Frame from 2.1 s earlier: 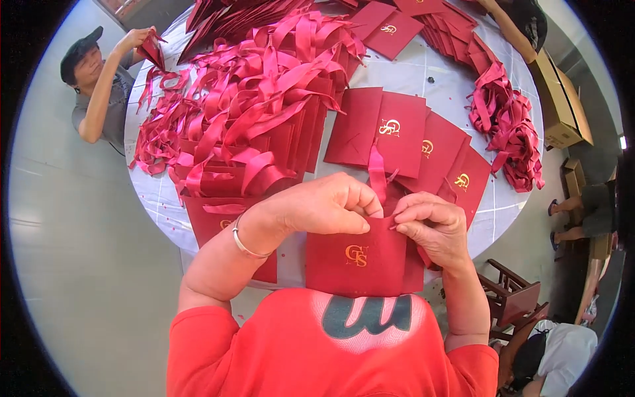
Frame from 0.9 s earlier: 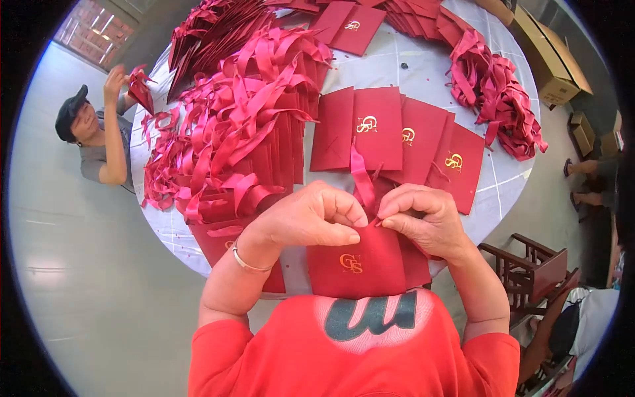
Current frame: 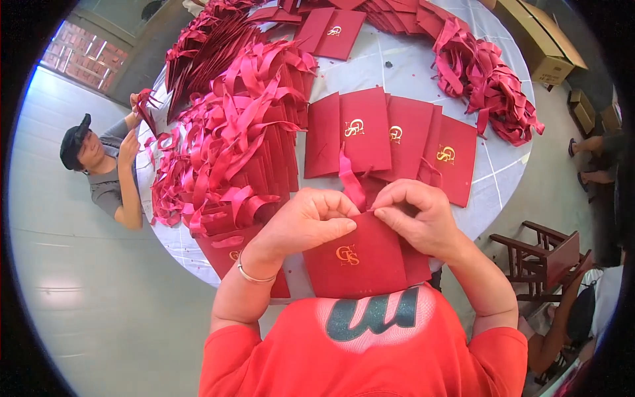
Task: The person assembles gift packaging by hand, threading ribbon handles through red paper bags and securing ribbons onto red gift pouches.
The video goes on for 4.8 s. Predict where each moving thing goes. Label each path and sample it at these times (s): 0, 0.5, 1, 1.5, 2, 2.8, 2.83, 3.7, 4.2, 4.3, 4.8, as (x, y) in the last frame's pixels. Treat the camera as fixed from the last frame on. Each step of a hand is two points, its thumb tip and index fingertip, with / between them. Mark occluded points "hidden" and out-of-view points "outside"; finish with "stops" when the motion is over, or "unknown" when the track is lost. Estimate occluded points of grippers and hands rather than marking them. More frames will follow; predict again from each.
pink satin ribbon handle: (429, 175) (431, 181) (445, 199) (447, 197) (407, 254) (383, 222) (383, 221) (379, 208) (379, 208) (379, 207) (389, 221)
left hand: (351, 226)/(359, 221) (354, 221)/(358, 217) (355, 222)/(360, 219) (353, 220)/(358, 218) (361, 227)/(354, 219) (366, 235)/(360, 222) (367, 235)/(361, 222) (369, 229)/(374, 215) (371, 230)/(380, 213) stops
right hand: (378, 213)/(379, 206) (379, 228)/(381, 222) (374, 231)/(377, 228) (369, 222)/(377, 217) (371, 205)/(371, 200) (353, 149)/(355, 139) (353, 145)/(354, 137) (370, 177)/(383, 184) (367, 176)/(383, 189) (369, 178)/(384, 190) (374, 178)/(383, 185)

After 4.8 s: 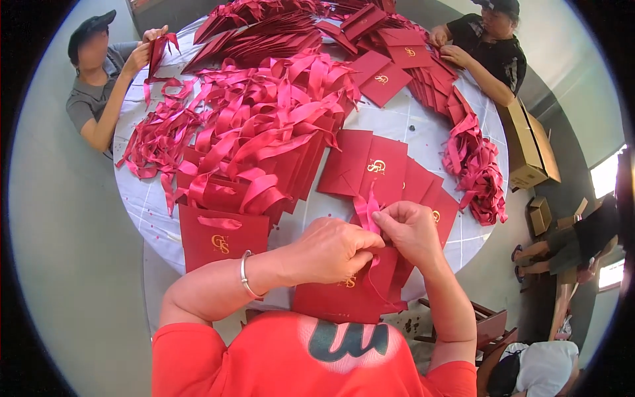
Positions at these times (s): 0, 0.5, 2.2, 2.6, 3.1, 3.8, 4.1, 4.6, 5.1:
red paper gift bag with gold logo: (345, 284) (341, 284) (357, 281) (363, 282) (366, 279) (366, 284) (366, 283) (360, 283) (353, 285)
pink satin ribbon handle: (375, 253) (373, 280) (383, 232) (380, 234) (379, 233) (380, 237) (380, 236) (376, 236) (375, 236)
left hand: (367, 256)/(377, 245) (366, 252)/(372, 240) (345, 240)/(355, 236) (346, 246)/(359, 241) (354, 239)/(358, 243) (361, 249)/(363, 254) (357, 248)/(360, 251) stops
right hand: (376, 214)/(378, 222) (382, 256)/(394, 243) (388, 246)/(390, 239) (396, 246)/(397, 239) (384, 256)/(389, 249) (383, 258)/(388, 250) (386, 260)/(392, 253) (375, 264)/(377, 258) (369, 269)/(371, 264)

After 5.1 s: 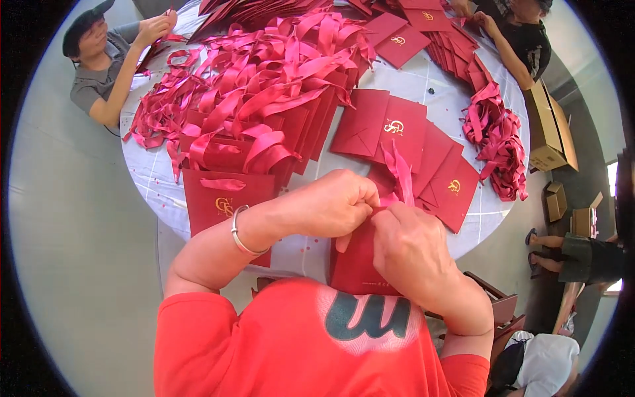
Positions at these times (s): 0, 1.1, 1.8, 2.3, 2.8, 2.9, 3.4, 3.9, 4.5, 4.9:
red paper gift bag with gold logo: (365, 254) (389, 262) (392, 259) (397, 264) (386, 264) (385, 262) (385, 257) (391, 252) (391, 253) (389, 260)
pink satin ribbon handle: (390, 200) (411, 243) (407, 237) (417, 248) (402, 249) (402, 245) (406, 237) (418, 233) (417, 235) (408, 243)
left hand: (368, 211)/(374, 219) (373, 238)/(368, 224) (377, 227)/(372, 222) (381, 209)/(350, 214) (395, 224)/(398, 222) (391, 220)/(395, 218) (388, 194)/(398, 190) (393, 211)/(397, 184) (391, 226)/(406, 196) (396, 229)/(411, 198)
right hand: (383, 237)/(385, 231) (388, 228)/(373, 212) (419, 161)/(427, 155) (431, 233)/(433, 231) (415, 226)/(420, 194) (415, 225)/(424, 188) (417, 225)/(428, 184) (438, 205)/(453, 171) (442, 209)/(450, 179) (415, 229)/(445, 186)

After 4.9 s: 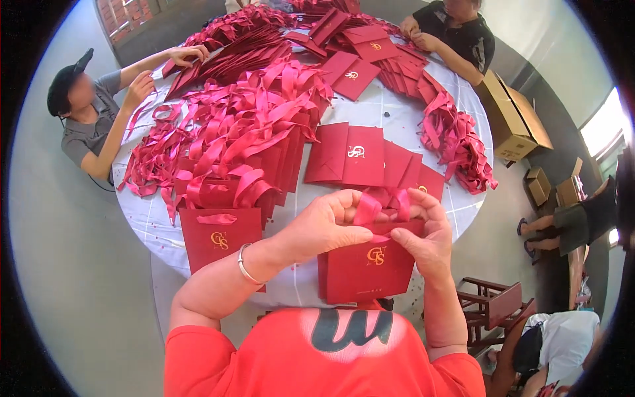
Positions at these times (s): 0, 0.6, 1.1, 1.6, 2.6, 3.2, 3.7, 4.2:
red paper gift bag with gold logo: (370, 262) (371, 238) (386, 92) (359, 82) (360, 89) stops
pink satin ribbon handle: (378, 237) (378, 206) (401, 39) (370, 60) (363, 66) stops
flat folded red paper bag: (345, 154) (345, 154) (345, 154) (345, 154) (345, 154) (338, 157) (358, 153) (386, 108)
left hand: (370, 233)/(379, 206) (347, 176)/(350, 166) (373, 214)/(351, 178) (372, 242)/(372, 212) (371, 242)/(372, 214) (369, 241)/(370, 213) (370, 240)/(370, 212) (367, 227)/(368, 201)
right hand: (390, 233)/(408, 191) (404, 207)/(409, 175) (440, 69)/(446, 48) (384, 71)/(384, 54) (385, 88)/(392, 69) (340, 198)/(337, 132) (355, 174)/(347, 131) (413, 104)/(414, 98)

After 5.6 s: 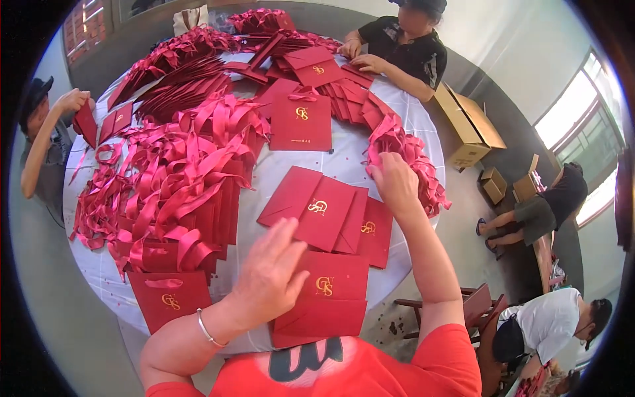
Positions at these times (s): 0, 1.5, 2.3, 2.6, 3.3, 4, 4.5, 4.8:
flat folded red paper bag: (322, 296) (311, 307) (304, 310) stops
left hand: (301, 273)/(302, 244) (299, 278)/(295, 272) (303, 279)/(311, 274) (300, 277)/(310, 269) (300, 277)/(304, 271) (303, 283)/(307, 279) (306, 284)/(311, 277) (302, 282)/(301, 277)
right hand: (374, 169)/(382, 161) (340, 278)/(344, 269) (328, 283)/(334, 277) (327, 282)/(331, 273) (322, 277)/(326, 271) (328, 287)/(334, 280) (322, 283)/(331, 276) (317, 279)/(323, 276)

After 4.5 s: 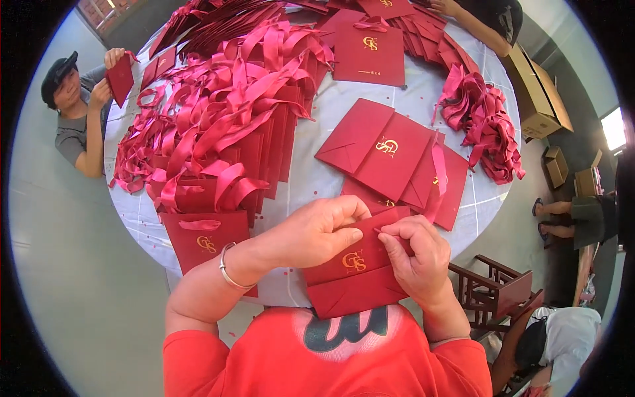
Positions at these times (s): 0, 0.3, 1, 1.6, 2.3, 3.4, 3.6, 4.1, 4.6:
flat folded red paper bag: (354, 267) (354, 266) (360, 276) (360, 277) (359, 271) (358, 270) (365, 269) (370, 269) (360, 271)
pink satin ribbon handle: (439, 185) (434, 190) (409, 256) (392, 217) (402, 241) (377, 197) (390, 197) (389, 196) (381, 198)
left hand: (362, 236)/(369, 228) (358, 233)/(358, 227) (370, 249)/(366, 234) (368, 247)/(364, 232) (368, 238)/(364, 221) (347, 227)/(354, 214) (339, 236)/(348, 224) (348, 237)/(356, 238) (339, 234)/(350, 234)
right hand: (380, 237)/(392, 231) (375, 232)/(383, 230) (380, 224)/(402, 222) (376, 141)/(384, 147) (416, 214)/(424, 226) (382, 234)/(381, 222) (398, 232)/(394, 219) (399, 226)/(399, 214) (367, 256)/(364, 246)

